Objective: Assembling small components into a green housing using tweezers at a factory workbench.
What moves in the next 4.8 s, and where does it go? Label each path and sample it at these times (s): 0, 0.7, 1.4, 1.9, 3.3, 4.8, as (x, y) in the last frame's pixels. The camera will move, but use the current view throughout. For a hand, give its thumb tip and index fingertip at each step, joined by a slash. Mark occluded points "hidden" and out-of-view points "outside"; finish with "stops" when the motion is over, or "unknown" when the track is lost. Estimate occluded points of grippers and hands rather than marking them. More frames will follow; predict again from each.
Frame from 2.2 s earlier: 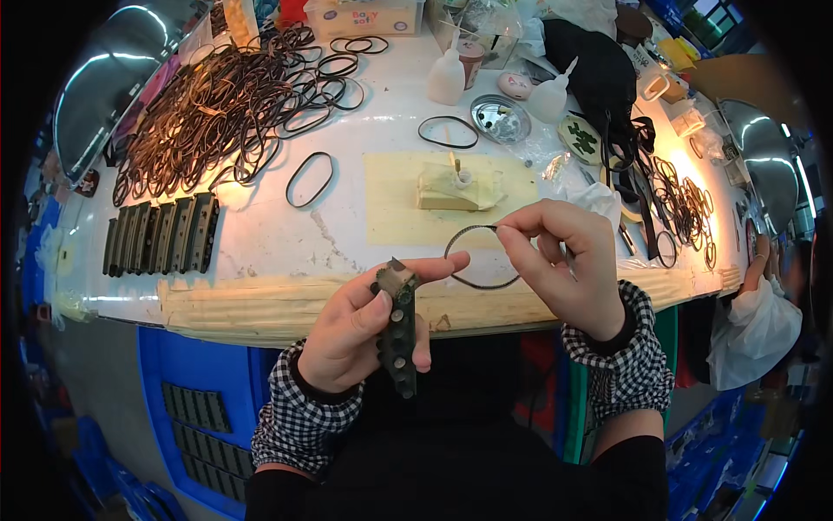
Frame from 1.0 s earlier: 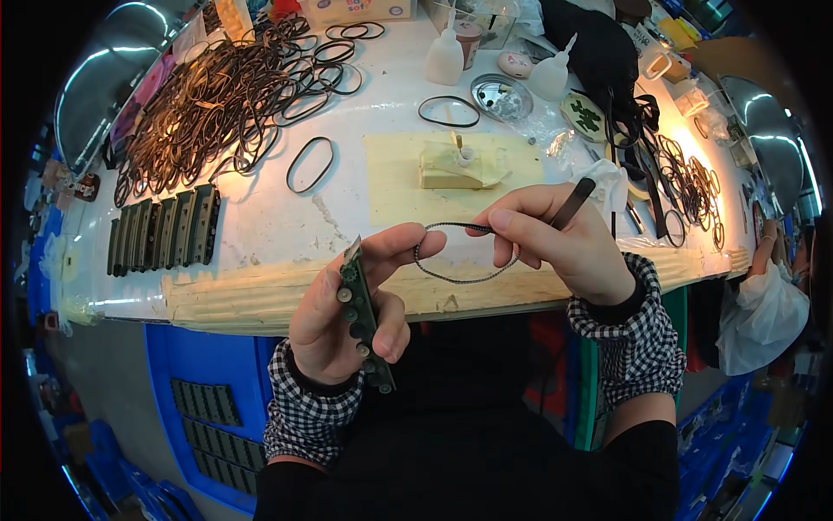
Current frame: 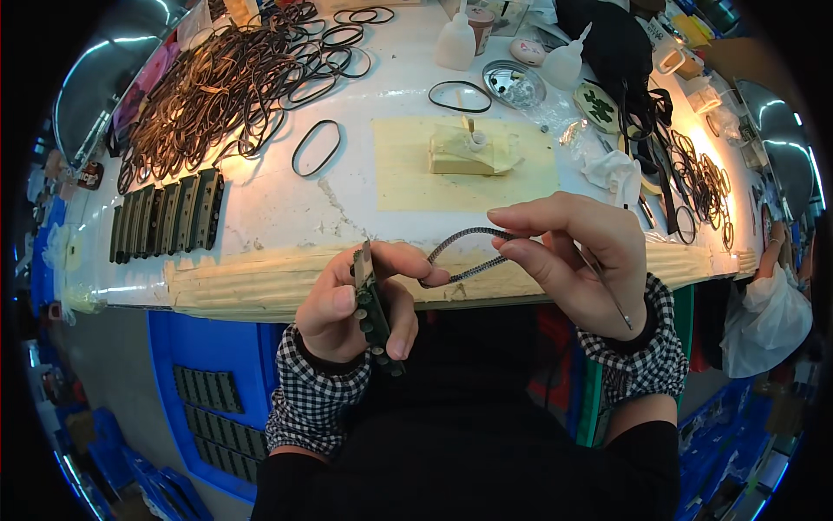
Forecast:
green toy tank chassis: (374, 313) (381, 301) (395, 298) (417, 271) (418, 272) (429, 258)
black rubber track loop: (469, 254) (461, 208) (475, 252) (456, 267) (438, 258) (425, 247)
metal tweezers: (599, 280) (526, 319) (557, 262) (519, 247) (511, 224) (522, 271)
left hand: (326, 293)/(419, 259) (323, 245)/(407, 197) (371, 251)/(431, 234) (411, 258)/(424, 223) (416, 249)/(425, 205) (405, 232)/(419, 196)
right hand: (509, 250)/(499, 218) (489, 248)/(481, 227) (485, 229)/(483, 211) (451, 240)/(447, 243) (445, 234)/(453, 244) (454, 244)/(445, 212)

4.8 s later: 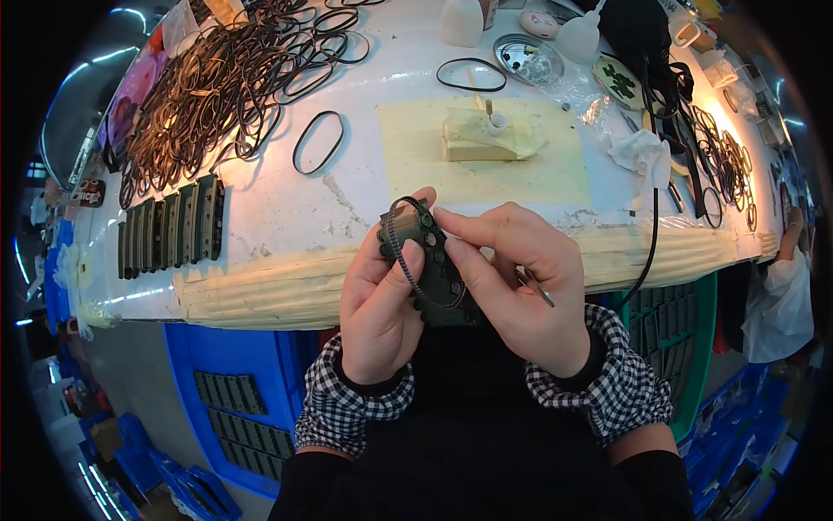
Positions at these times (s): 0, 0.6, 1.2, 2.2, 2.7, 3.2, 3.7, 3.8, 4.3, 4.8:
green toy tank chassis: (431, 264) (429, 268) (437, 268) (402, 248) (400, 242) (399, 247) (392, 255) (391, 255) (384, 258) (384, 264)
black rubber track loop: (426, 255) (420, 257) (428, 256) (438, 250) (440, 240) (409, 247) (394, 257) (393, 256) (385, 259) (379, 271)
metal tweezers: (531, 281) (510, 319) (546, 284) (579, 264) (535, 302) (455, 360) (430, 377) (430, 377) (420, 385) (455, 391)
left hand: (403, 241)/(418, 195) (414, 246)/(427, 201) (403, 248)/(434, 203) (418, 256)/(419, 206) (432, 250)/(419, 201) (364, 251)/(409, 201) (356, 247)/(399, 226) (355, 247)/(399, 225) (346, 247)/(390, 230) (315, 231)/(360, 218)
right hand: (457, 251)/(445, 218) (464, 260)/(445, 226) (471, 255)/(454, 226) (485, 239)/(482, 235) (455, 285)/(474, 282) (421, 297)/(439, 301) (422, 309)/(433, 313) (422, 309)/(433, 313) (418, 313)/(430, 320) (406, 361)/(430, 332)

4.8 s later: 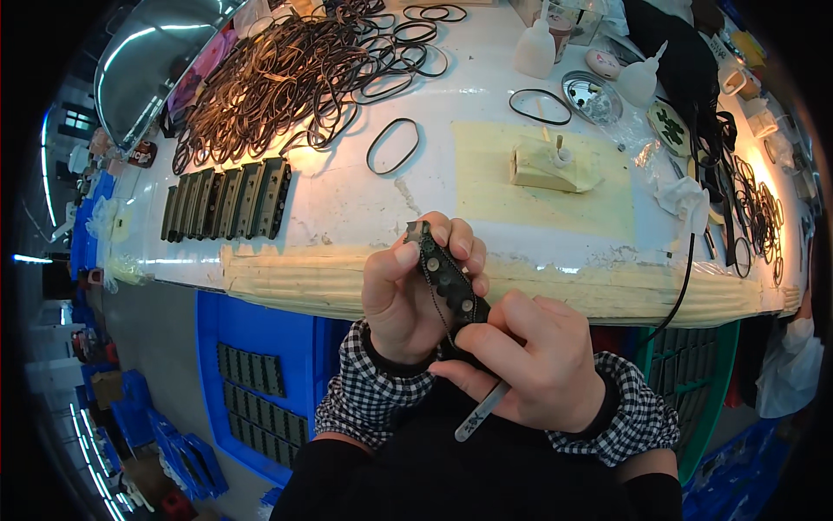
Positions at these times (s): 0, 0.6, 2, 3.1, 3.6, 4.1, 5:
green toy tank chassis: (449, 284) (437, 254) (431, 237) (420, 247) (414, 230) (400, 232) (425, 266)
black rubber track loop: (442, 289) (439, 252) (438, 240) (423, 246) (427, 230) (425, 231) (428, 266)
metal tweezers: (488, 404) (542, 355) (533, 353) (512, 356) (513, 328) (519, 304) (525, 286)
left hand: (393, 244)/(433, 240) (388, 221)/(415, 208) (380, 195)/(414, 180) (358, 209)/(391, 196) (394, 219)/(415, 196) (410, 242)/(422, 215) (371, 233)/(406, 227)
right hand: (450, 371)/(476, 348) (492, 317)/(489, 302) (489, 304)/(485, 297) (448, 319)/(480, 281) (442, 279)/(466, 251) (448, 255)/(463, 237) (460, 297)/(459, 243)

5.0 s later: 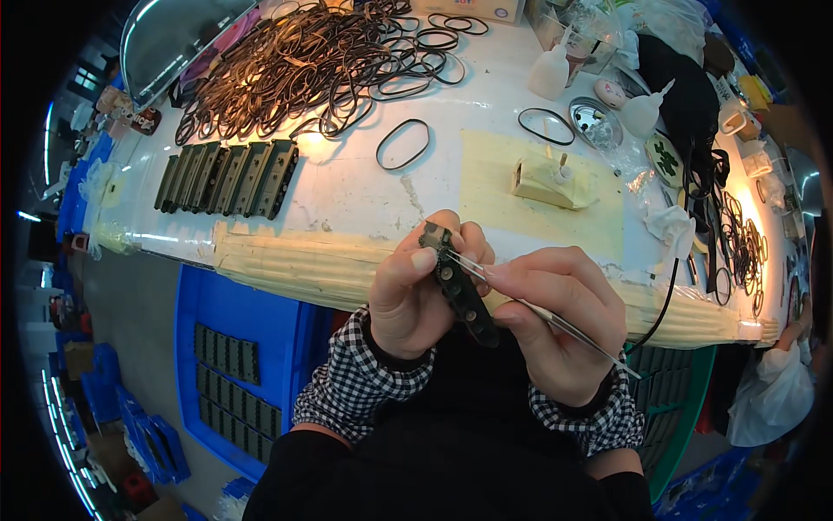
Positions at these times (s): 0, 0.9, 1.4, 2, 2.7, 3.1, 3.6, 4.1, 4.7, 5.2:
green toy tank chassis: (458, 287) (452, 279) (456, 283) (481, 277) (476, 281) (476, 283) (475, 284) (474, 285) (471, 280) (454, 243)
black rubber track loop: (461, 287) (462, 283) (460, 285) (484, 277) (480, 283) (479, 284) (478, 285) (478, 286) (476, 282) (489, 239)
metal tweezers: (543, 314) (544, 303) (591, 280) (590, 205) (581, 222) (579, 226) (583, 232) (579, 237) (618, 234) (607, 232)
glue applicator needle: (562, 162) (562, 162) (562, 162) (550, 153) (513, 213) (510, 214) (513, 223) (510, 225) (546, 216) (572, 175)
left hand: (415, 252)/(445, 249) (419, 271)/(442, 252) (413, 247)/(442, 245) (446, 230)/(472, 229) (437, 235)/(477, 237) (441, 235)/(480, 238) (439, 239)/(477, 240) (437, 238)/(473, 240) (445, 238)/(481, 237) (481, 257)/(469, 221)
right hand: (487, 317)/(494, 272) (497, 286)/(496, 275) (564, 273)/(551, 250) (561, 167)/(572, 157) (551, 187)/(534, 195) (542, 192)/(529, 200) (548, 204)/(539, 203) (537, 211)/(534, 210) (597, 198)/(574, 196) (586, 174)/(596, 171)

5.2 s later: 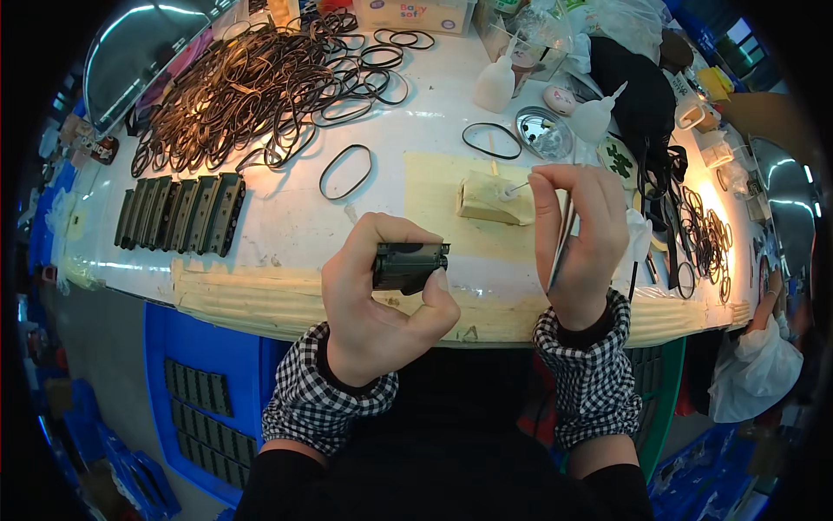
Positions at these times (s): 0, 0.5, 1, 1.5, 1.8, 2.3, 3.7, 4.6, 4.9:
green toy tank chassis: (409, 264) (421, 269) (425, 270) (426, 272) (410, 269) (424, 282) (405, 274) (417, 304) (414, 312)
black rubber track loop: (442, 258) hidden hidden hidden hidden hidden (428, 272) (424, 303) (419, 312)
metal tweezers: (564, 237) (543, 251) (537, 256) (538, 255) (567, 232) (510, 266) (521, 285) (539, 275) (560, 222)
glue applicator needle: (523, 185) (474, 255) (465, 259) (459, 259) (519, 186) (500, 186) stops
left hand: (437, 276)/(422, 242) (440, 278)/(430, 249) (442, 281)/(433, 253) (438, 279)/(431, 251) (432, 279)/(418, 252) (433, 284)/(426, 263) (406, 270)/(409, 227) (385, 262)/(411, 248) (387, 273)/(408, 260)
right hand: (538, 182)/(548, 178) (484, 245)/(493, 234) (473, 251)/(486, 243) (496, 243)/(491, 239) (539, 178)/(546, 177) (474, 265)/(470, 230) (467, 282)/(477, 267) (491, 256)/(497, 243) (525, 191)/(529, 177)

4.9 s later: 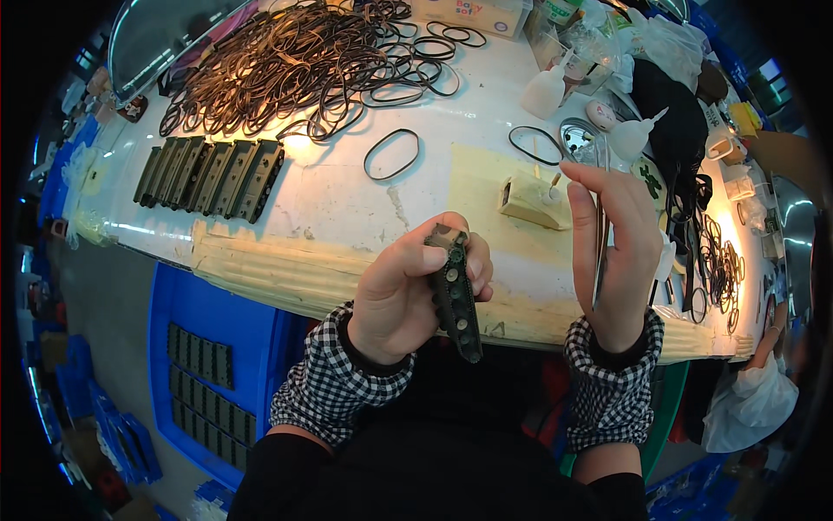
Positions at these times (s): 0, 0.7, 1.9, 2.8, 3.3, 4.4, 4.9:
green toy tank chassis: (454, 293) (462, 306) (462, 312) (446, 269) (445, 261) (438, 262) (430, 265)
black rubber track loop: (459, 293) (466, 306) (465, 312) (466, 268) (462, 257) (456, 256) (443, 260)
metal tweezers: (600, 224) (627, 260) (623, 248) (573, 289) (511, 312) (511, 332) (630, 497)
glue applicator needle: (554, 181) (544, 234) (569, 196) (568, 205) stops
left hand: (434, 249)/(452, 240) (440, 257)/(473, 248) (443, 266)/(466, 261) (438, 232)/(447, 216) (432, 216)/(441, 205) (412, 210)/(431, 211) (401, 216)/(420, 218)
right hand: (570, 190)/(576, 176) (570, 222)/(585, 215) (592, 187)/(600, 191) (525, 266)/(547, 246) (473, 307)/(492, 284) (484, 315)/(487, 296) outside

